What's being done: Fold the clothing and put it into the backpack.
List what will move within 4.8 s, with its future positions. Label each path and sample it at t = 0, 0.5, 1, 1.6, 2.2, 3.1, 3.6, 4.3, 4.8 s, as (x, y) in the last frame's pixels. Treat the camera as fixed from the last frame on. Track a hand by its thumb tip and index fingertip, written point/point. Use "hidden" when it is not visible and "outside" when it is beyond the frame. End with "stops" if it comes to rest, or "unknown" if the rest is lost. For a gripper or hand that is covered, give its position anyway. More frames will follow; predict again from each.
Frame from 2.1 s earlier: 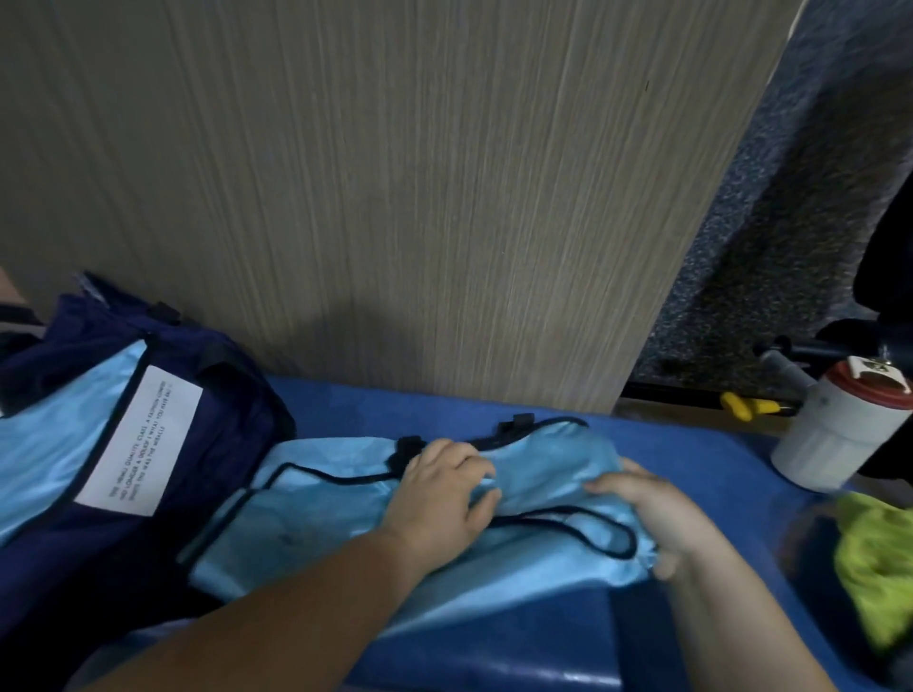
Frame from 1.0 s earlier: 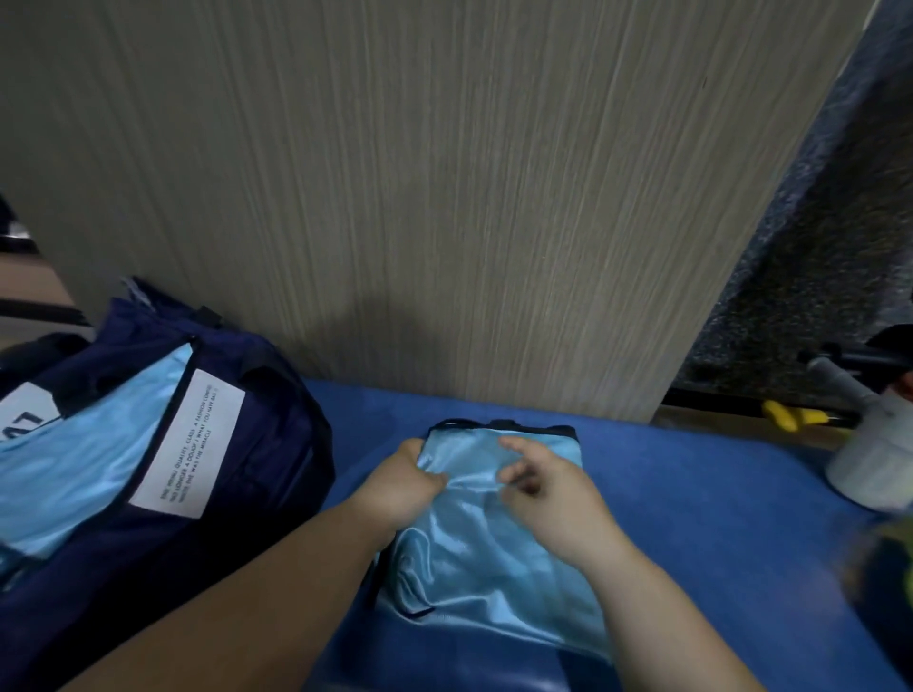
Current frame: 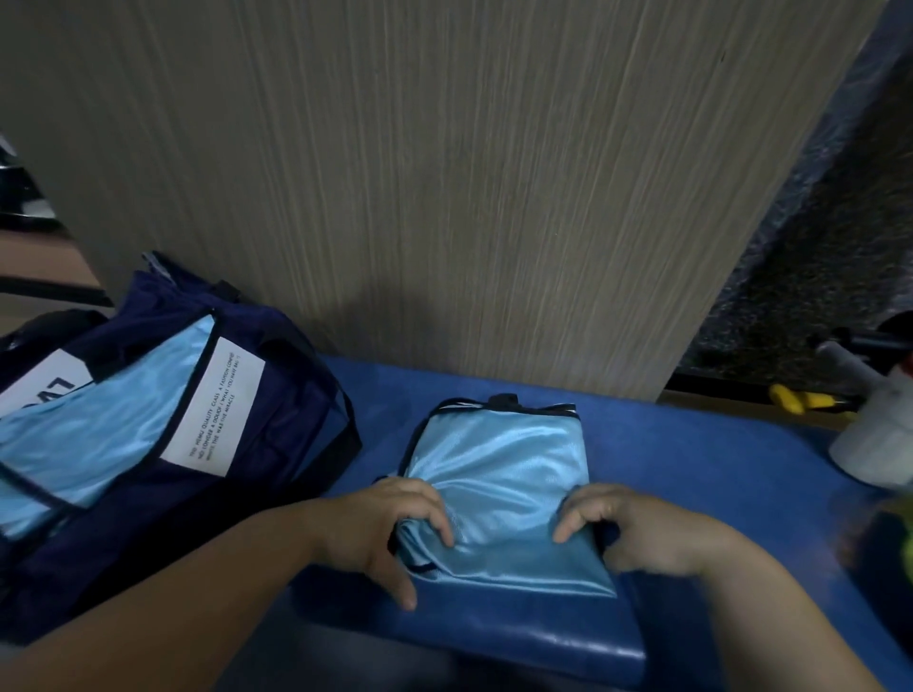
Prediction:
light blue satin garment with black trim: (499, 497) (499, 473) (496, 480) (494, 478) (486, 459) (517, 485) (513, 497) (389, 474) (131, 336)
left hand: (414, 604)/(456, 546) (437, 481)/(441, 485) (440, 475)/(421, 459) (443, 550)/(447, 494) (418, 465)/(419, 458) (510, 454)/(478, 428) (515, 511)/(471, 496) (353, 431)/(342, 429) (53, 332)/(53, 335)
right hand: (609, 563)/(551, 542) (554, 518)/(568, 525) (573, 473)/(595, 504) (567, 508)/(551, 501) (561, 474)/(555, 469) (571, 461)/(579, 479) (556, 456)/(548, 466) (452, 414)/(437, 431) (166, 257)/(184, 270)

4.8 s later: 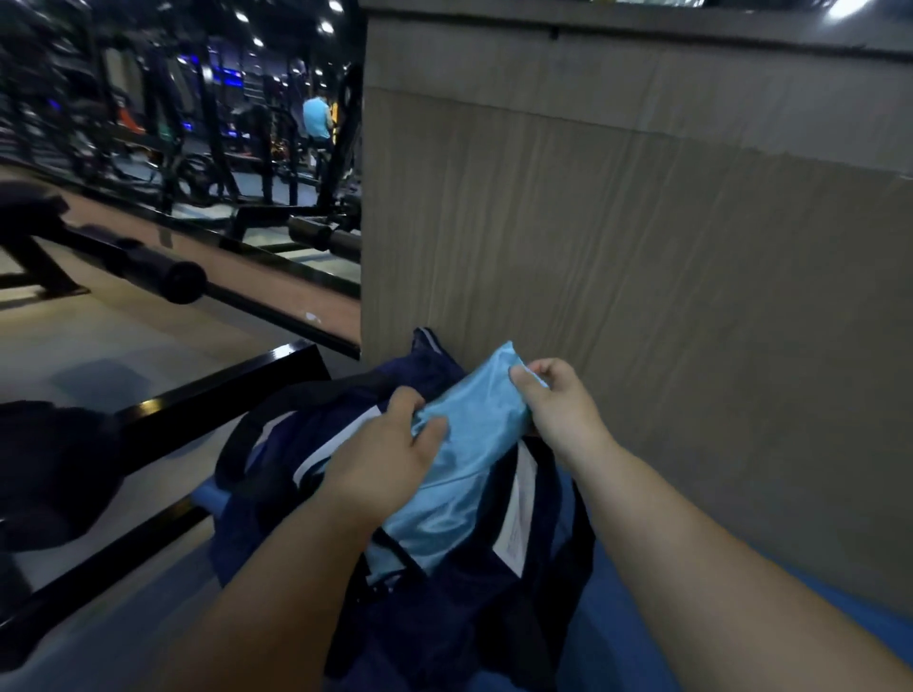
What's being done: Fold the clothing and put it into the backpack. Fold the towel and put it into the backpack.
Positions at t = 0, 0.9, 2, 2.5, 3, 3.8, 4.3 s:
light blue satin garment with black trim: (471, 421) (484, 432) (443, 497) stops
navy duffel bag with white labels: (407, 528) (406, 501) (591, 538) stops
left hand: (442, 412)/(425, 409) (494, 474)/(500, 446) (665, 554)/(651, 529) outside outside outside/(865, 617) (779, 623)/(766, 599)
right hand: (512, 363)/(518, 375) (538, 391)/(541, 418) (648, 559)/(622, 518) outside outside outside outside

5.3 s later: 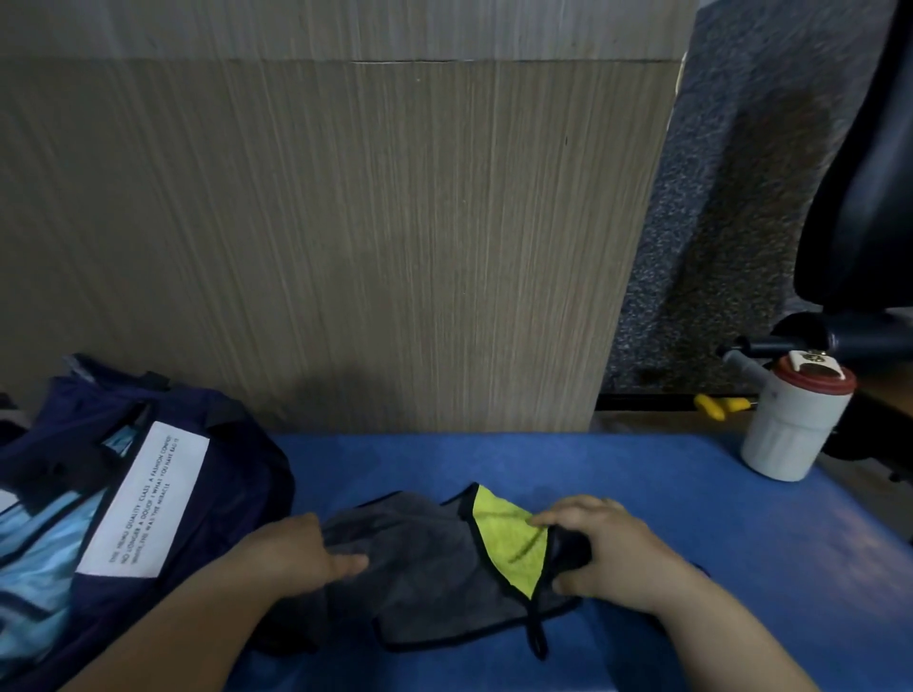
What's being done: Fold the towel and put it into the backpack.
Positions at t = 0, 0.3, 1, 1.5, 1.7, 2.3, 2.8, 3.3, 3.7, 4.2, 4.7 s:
yellow-green and gray towel: (464, 564) (483, 560) (484, 568) (499, 595) (508, 595) (549, 564) (607, 559) (581, 527) (532, 517) (477, 511) (483, 565)
left hand: (371, 555)/(330, 533) (364, 518)/(336, 518) (346, 443)/(337, 481) (489, 467)/(494, 442) (493, 476)/(504, 442) (501, 513)/(501, 497) (511, 620)/(507, 593) (429, 395)/(452, 382) (379, 361)/(366, 348) (353, 271)/(311, 221) (373, 473)/(370, 445)
right hand: (553, 595)/(520, 529) (610, 460)/(605, 467) (632, 442)/(615, 433) (494, 504)/(483, 460) (497, 509)/(503, 468) (610, 439)/(598, 403) (673, 410)/(670, 371) (719, 387)/(714, 363) (678, 384)/(673, 361) (682, 370)/(665, 347) (580, 455)/(623, 414)

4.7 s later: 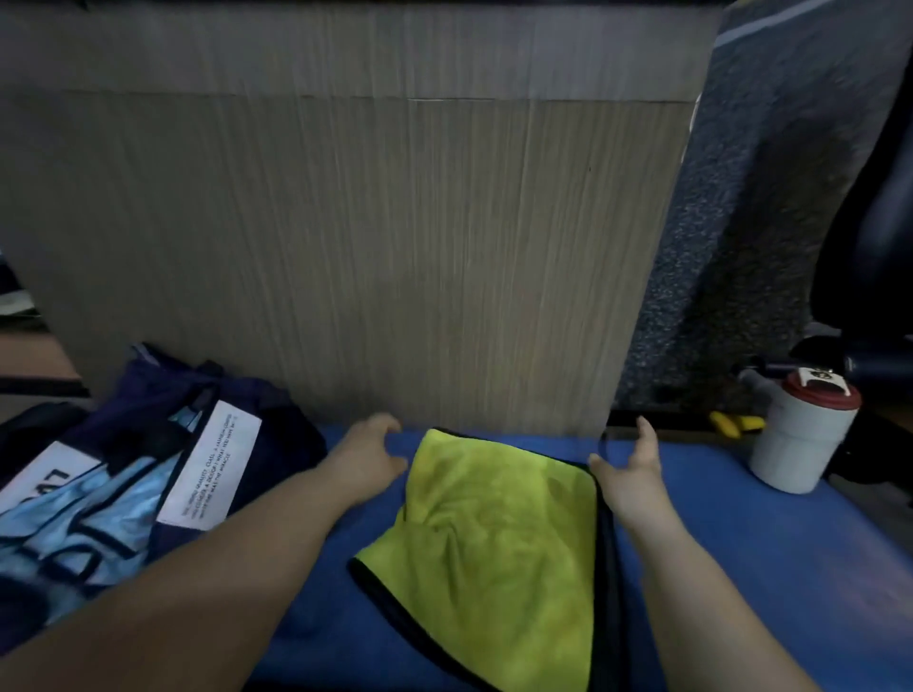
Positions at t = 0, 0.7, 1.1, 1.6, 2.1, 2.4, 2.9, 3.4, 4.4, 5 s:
yellow-green and gray towel: (499, 549) (496, 562) (484, 568) (479, 569) (488, 567) (482, 569) (488, 583) (488, 580) (492, 579) (509, 519)
left hand: (403, 459)/(400, 435) (368, 577)/(387, 542) (312, 635)/(332, 624) (382, 543)/(368, 558) (379, 542)/(372, 556) (374, 535)/(370, 555) (405, 545)/(369, 560) (398, 490)/(383, 512) (407, 501)/(388, 512) (405, 482)/(414, 444)
right hand: (592, 454)/(634, 419) (565, 539)/(591, 560) (574, 535)/(586, 561) (566, 566)/(594, 583) (595, 536)/(609, 545) (566, 610)/(575, 548) (576, 573)/(582, 554) (571, 496)/(574, 482) (580, 550)/(604, 493) (612, 494)/(614, 454)

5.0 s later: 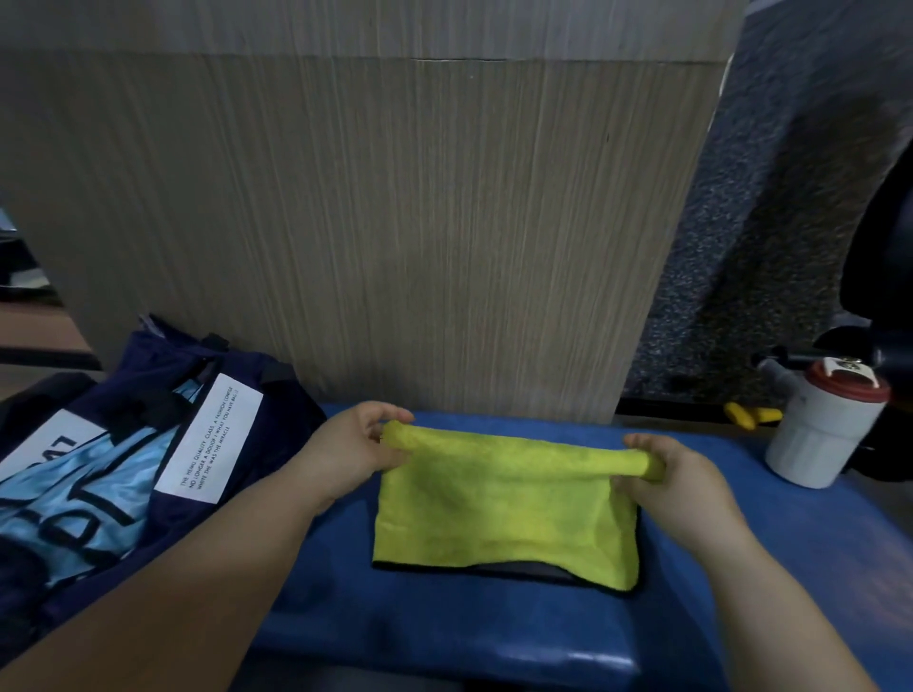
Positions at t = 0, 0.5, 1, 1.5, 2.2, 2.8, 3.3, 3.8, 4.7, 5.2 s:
yellow-green and gray towel: (511, 502) (514, 470) (498, 528) (475, 527) (430, 528) (446, 510) (439, 512) (308, 478) outside outside
navy duffel bag with white labels: (135, 485) (135, 485) (135, 485) (135, 485) (135, 485) (135, 485) (135, 485) (135, 485) (135, 485) (141, 510)
left hand: (405, 461)/(415, 423) (402, 382)/(405, 388) (426, 501)/(424, 463) (445, 527)/(452, 489) (385, 481)/(377, 462) (441, 475)/(431, 479) (449, 492)/(434, 478) (359, 423)/(347, 382) (159, 410)/(140, 376) (171, 427)/(163, 386)
right hand: (619, 481)/(623, 440) (640, 423)/(629, 413) (579, 506)/(615, 521) (552, 497)/(545, 468) (486, 519)/(524, 484) (438, 508)/(459, 462) (444, 522)/(484, 485) (387, 484)/(402, 446) (195, 375)/(196, 364) (256, 358)/(265, 372)

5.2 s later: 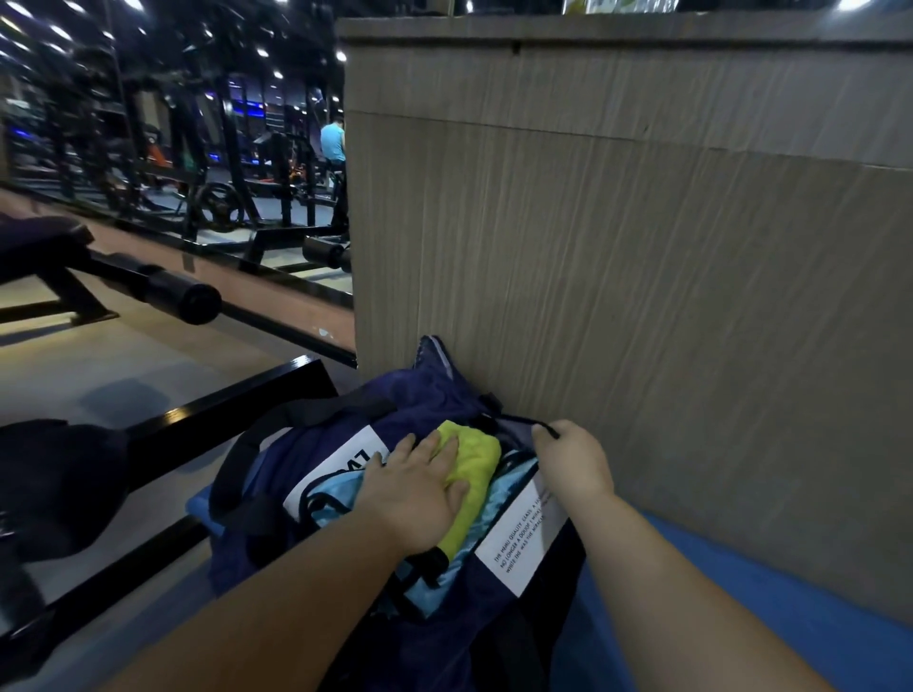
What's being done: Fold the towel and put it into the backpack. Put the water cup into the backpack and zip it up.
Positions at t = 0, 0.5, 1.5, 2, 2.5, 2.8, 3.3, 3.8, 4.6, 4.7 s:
yellow-green and gray towel: (459, 485) (573, 564) outside stops
navy duffel bag with white labels: (399, 535) (519, 563) (535, 581) (578, 599) (777, 632) (843, 690) outside outside (782, 677) (780, 677)
left hand: (465, 477)/(455, 428) (562, 528)/(572, 490) (407, 508)/(399, 509) (432, 445)/(422, 451) (603, 380)/(587, 397) (677, 456)/(647, 459) outside outside outside outside
right hand: (540, 424)/(537, 437) (707, 467)/(696, 493) (648, 461)/(649, 469) (729, 500)/(742, 509) outside outside outside outside outside outside

